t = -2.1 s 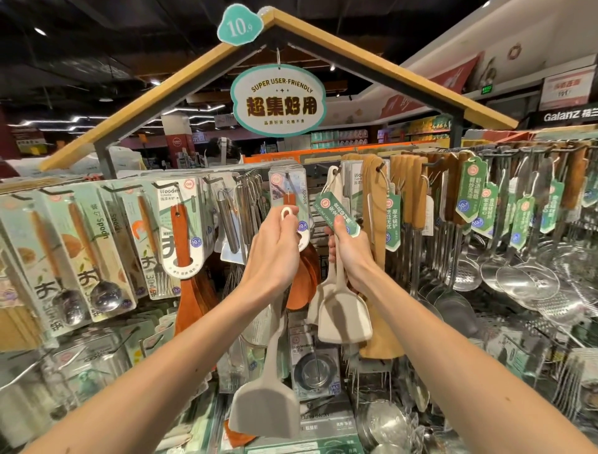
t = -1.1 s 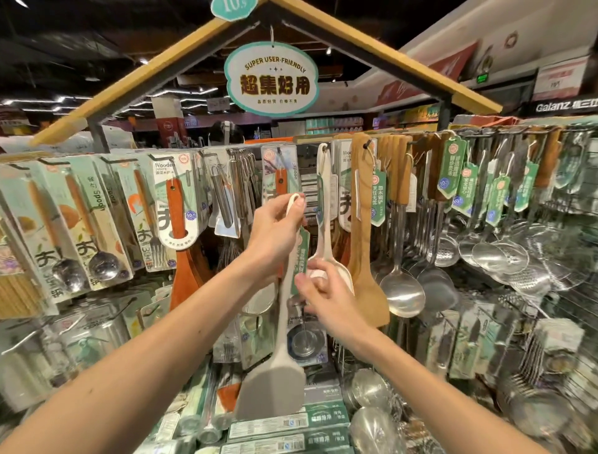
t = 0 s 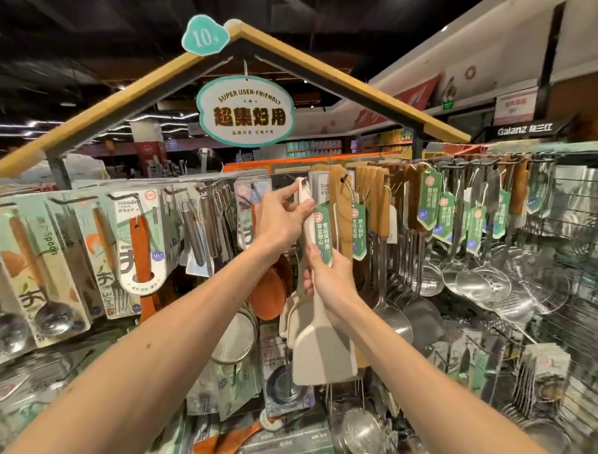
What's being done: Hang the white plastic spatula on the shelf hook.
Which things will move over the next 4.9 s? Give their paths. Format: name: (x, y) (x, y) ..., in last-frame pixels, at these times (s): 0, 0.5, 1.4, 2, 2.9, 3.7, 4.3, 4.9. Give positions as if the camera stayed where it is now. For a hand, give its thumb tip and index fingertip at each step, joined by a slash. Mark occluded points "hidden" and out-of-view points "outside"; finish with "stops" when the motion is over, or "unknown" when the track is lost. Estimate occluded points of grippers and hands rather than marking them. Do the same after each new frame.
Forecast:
white plastic spatula: (320, 312) (301, 286) (303, 297) stops
reddish wooden spatula with card label: (241, 435) (241, 435) (241, 435) (241, 435) (241, 434) outside outside outside
left hand: (312, 199)/(296, 179) (309, 208)/(295, 181) outside outside outside outside outside (104, 397)/(124, 395)
right hand: (310, 244)/(302, 251) (301, 244)/(303, 264) outside outside outside/(211, 443) outside outside (110, 418)/(101, 424)

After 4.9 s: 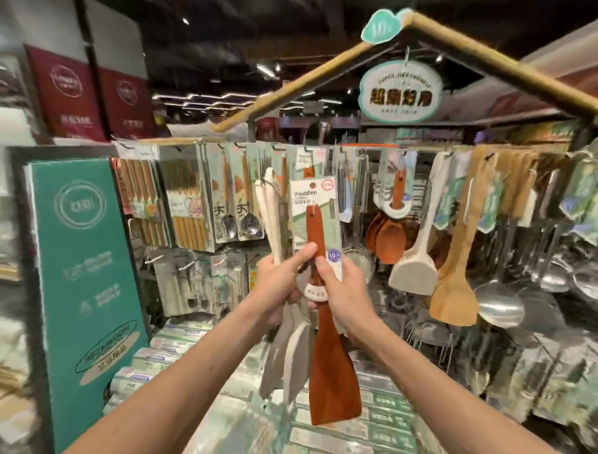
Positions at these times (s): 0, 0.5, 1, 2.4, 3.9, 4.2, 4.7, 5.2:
white plastic spatula: (292, 314) (268, 244) (264, 213) (253, 242) (471, 247) (460, 248) (447, 236) (473, 232)
white plastic spatula: (280, 314) (259, 246) (262, 218) (254, 261) (399, 264) (400, 264) (405, 273) (427, 269)
reddish wooden spatula with card label: (324, 309) (308, 263) (297, 234) (306, 224) stops
left hand: (320, 244)/(317, 255) (297, 195)/(293, 199) (300, 176)/(295, 177) (288, 219)/(300, 232) (407, 192)/(417, 221) (409, 193)/(419, 221) (409, 198)/(418, 209) (458, 198)/(452, 220)
right hand: (317, 259)/(313, 260) (302, 211)/(297, 217) (300, 186)/(297, 195) (291, 214)/(305, 216) (458, 175)/(446, 183) (452, 177)/(440, 185) (442, 193)/(441, 206) (451, 219)/(438, 222)

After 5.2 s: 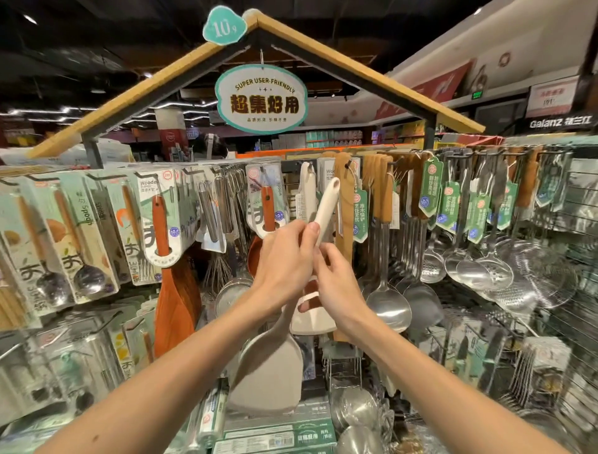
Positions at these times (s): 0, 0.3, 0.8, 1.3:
white plastic spatula: (285, 318) (311, 315) (320, 288) (314, 275)
left hand: (314, 220)/(312, 246) (316, 186)/(309, 171) (310, 174)/(311, 172) (313, 180)/(306, 178)
right hand: (312, 244)/(302, 248) (311, 235)/(301, 255) (318, 213)/(314, 219) (310, 215)/(311, 223)

